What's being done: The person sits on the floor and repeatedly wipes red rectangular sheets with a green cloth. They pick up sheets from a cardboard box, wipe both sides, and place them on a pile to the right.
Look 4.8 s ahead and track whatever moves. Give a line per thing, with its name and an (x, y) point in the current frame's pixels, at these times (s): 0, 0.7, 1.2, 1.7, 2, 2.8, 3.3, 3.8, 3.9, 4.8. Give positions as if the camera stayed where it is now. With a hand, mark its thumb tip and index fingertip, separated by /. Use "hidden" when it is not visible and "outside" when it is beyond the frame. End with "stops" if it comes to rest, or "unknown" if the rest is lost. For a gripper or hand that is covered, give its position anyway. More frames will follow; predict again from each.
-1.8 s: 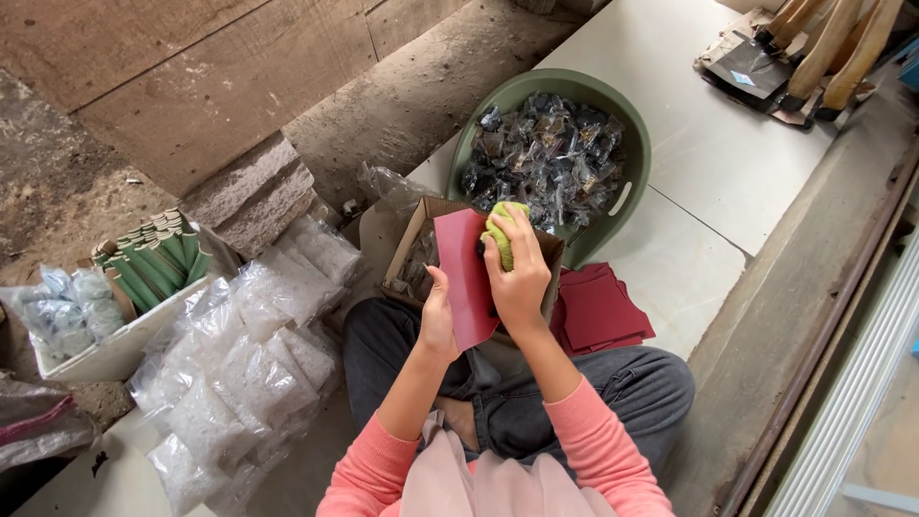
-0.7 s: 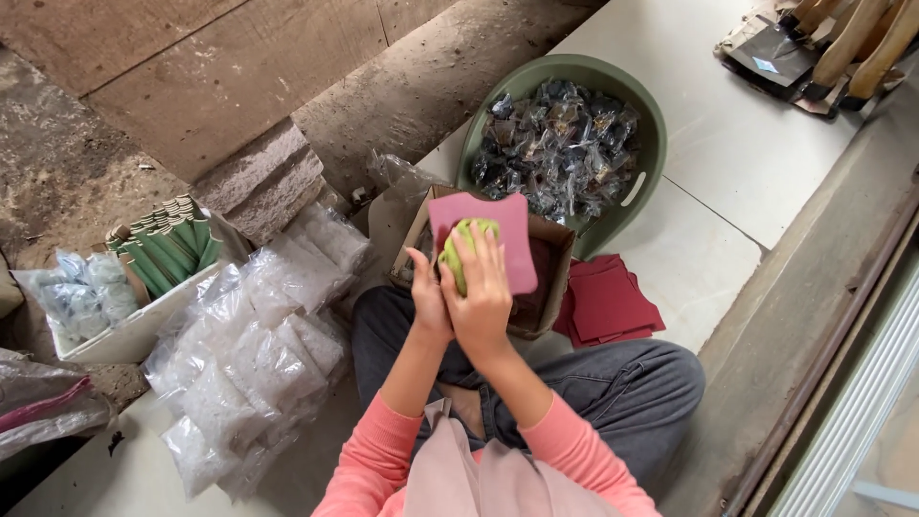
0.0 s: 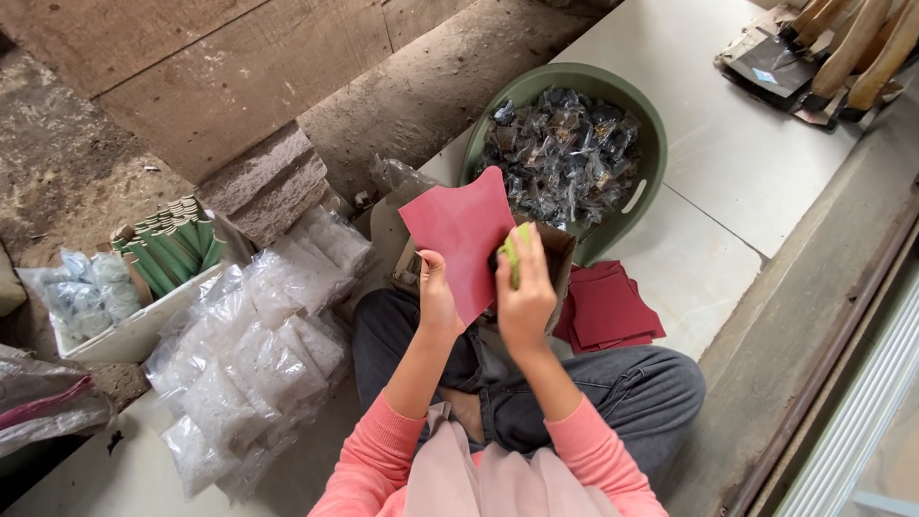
green and black cloth: (514, 250) (547, 252) (534, 281) (491, 311) (472, 296) (483, 213) (468, 243) (483, 261) (507, 240) (452, 277)
red sheet: (459, 241) (459, 251) (465, 247) (455, 249) (470, 255) (481, 263) (457, 251) (460, 258) (470, 279) (478, 255)
left hand: (427, 246)/(453, 229) (408, 248)/(432, 233) (440, 244)/(409, 223) (415, 266)/(459, 221) (414, 249)/(451, 207) (440, 234)/(483, 213) (418, 243)/(457, 217) (436, 256)/(457, 213) (448, 263)/(478, 221) (414, 217)/(490, 210)
right hand: (501, 252)/(512, 230) (568, 229)/(571, 212) (524, 264)/(541, 238) (462, 326)/(465, 317) (458, 319)/(471, 286) (475, 222)/(475, 187) (453, 258)/(456, 230) (475, 268)/(476, 239) (503, 243)/(505, 213) (431, 291)/(430, 262)

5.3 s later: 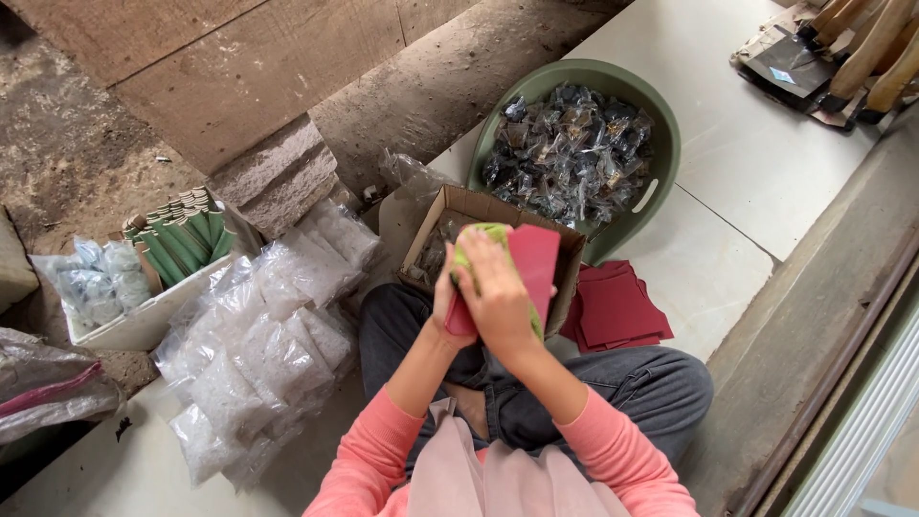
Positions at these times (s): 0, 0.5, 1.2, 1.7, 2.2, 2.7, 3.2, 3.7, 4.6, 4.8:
green and black cloth: (481, 251) (510, 228) (468, 270) (486, 246) (511, 229) (522, 295) (555, 284) (570, 257) (536, 288) (564, 287)
red sheet: (514, 273) (468, 267) (473, 254) (478, 274) (467, 280) (467, 260) (506, 252) (514, 287) (500, 238) (469, 231)
left hand: (445, 242)/(492, 229) (445, 268)/(467, 218) (424, 240)/(463, 211) (453, 260)/(485, 239) (422, 251)/(478, 227) (408, 252)/(453, 208) (487, 278)/(471, 247) (499, 283)/(491, 252) (474, 279)/(487, 275) (429, 258)/(449, 269)
right hand: (452, 263)/(457, 235) (493, 240)/(501, 212) (443, 287)/(443, 260) (462, 253)/(468, 228) (500, 231)/(508, 205) (509, 289)/(530, 267) (557, 259)/(560, 256) (572, 220)/(578, 216) (537, 272)/(546, 268) (596, 263)/(602, 261)

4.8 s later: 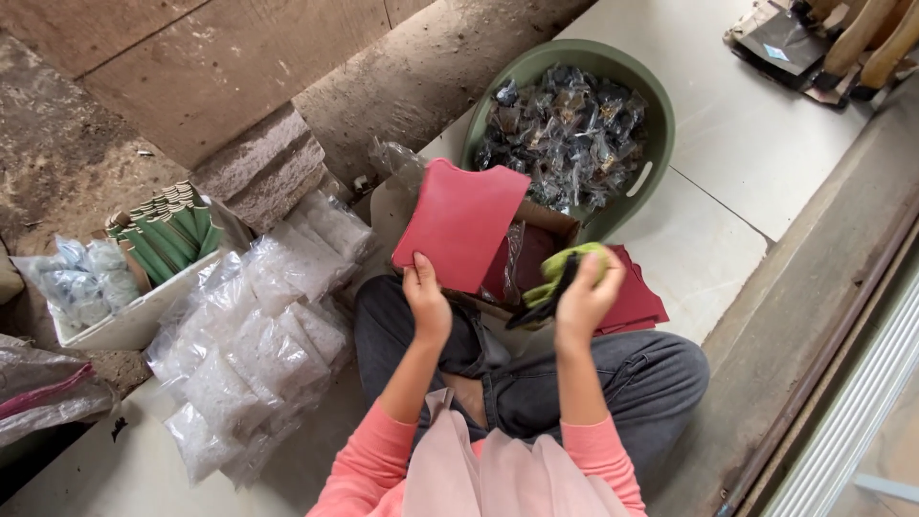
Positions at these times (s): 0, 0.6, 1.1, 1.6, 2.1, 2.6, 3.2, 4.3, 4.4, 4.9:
green and black cloth: (560, 279) (536, 258) (548, 267) (564, 268) (504, 261) (574, 255) (497, 254) (491, 308) (512, 304) (533, 265)
red sheet: (461, 224) (487, 296) (491, 292) (495, 275) (486, 303) (489, 293) (472, 277) (471, 264) (482, 268) (493, 274)
left hand: (421, 253)/(442, 263) (455, 287)/(470, 288) (464, 284)/(472, 285) (459, 269)/(465, 257) (480, 280)/(485, 267) (448, 281)/(463, 285) (431, 262)/(473, 241) (397, 249)/(443, 231) (408, 255)/(460, 235) (450, 273)/(474, 237)
right hand: (592, 253)/(598, 251) (534, 245)/(547, 227) (542, 245)/(550, 236) (582, 235)/(580, 237) (497, 260)/(498, 237) (628, 231)/(604, 216) (484, 251)/(503, 213) (471, 330)/(475, 286) (492, 304)/(500, 280) (515, 248)/(554, 223)

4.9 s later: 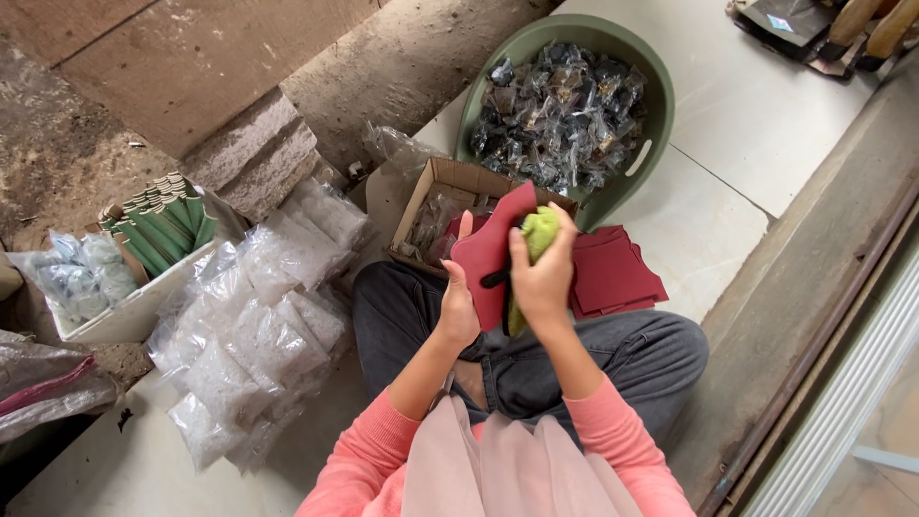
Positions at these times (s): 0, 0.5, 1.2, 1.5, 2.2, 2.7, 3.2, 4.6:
green and black cloth: (533, 244) (464, 241) (534, 284) (665, 254) (677, 243) (653, 244) (549, 254) (506, 259)
red sheet: (492, 254) (505, 245) (510, 241) (606, 243) (608, 262) (614, 271) stops
red sheet: (477, 231) (477, 231) (477, 231) (477, 231) (477, 231) (477, 231) (482, 237) (476, 253)
left hand: (448, 255)/(473, 217) (430, 240)/(471, 220) (454, 222)/(479, 202) (567, 241)/(568, 217) (597, 277)/(579, 252) (559, 277)/(568, 287) (463, 225)/(469, 208) (466, 237)/(463, 236)
right hand: (515, 227)/(554, 201) (440, 253)/(446, 215) (515, 287)/(524, 268) (660, 232)/(688, 229) (676, 239)/(694, 231) (668, 212)/(667, 215) (493, 233)/(498, 216) (493, 259)/(498, 247)

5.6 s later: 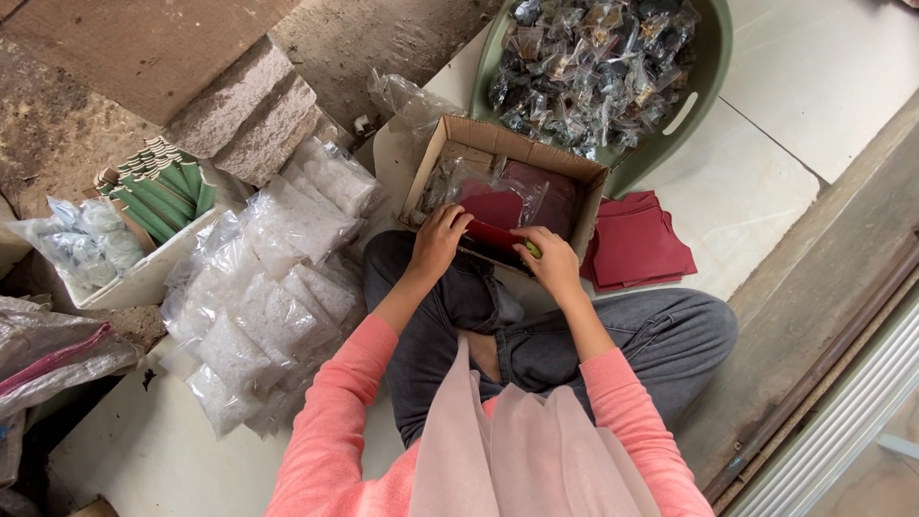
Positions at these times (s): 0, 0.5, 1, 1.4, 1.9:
green and black cloth: (531, 250) (555, 253) (530, 298) (535, 259) (483, 271)
red sheet: (492, 233) (502, 213) (484, 213) (503, 236) (487, 217)
left hand: (463, 226)/(475, 215) (468, 216)/(425, 181) (430, 203)/(469, 192) (466, 218)/(502, 176) (423, 207)/(453, 160)
right hand: (515, 244)/(513, 233) (540, 234)/(540, 233) (502, 298)/(514, 275) (536, 230)/(571, 220) (480, 285)/(477, 272)

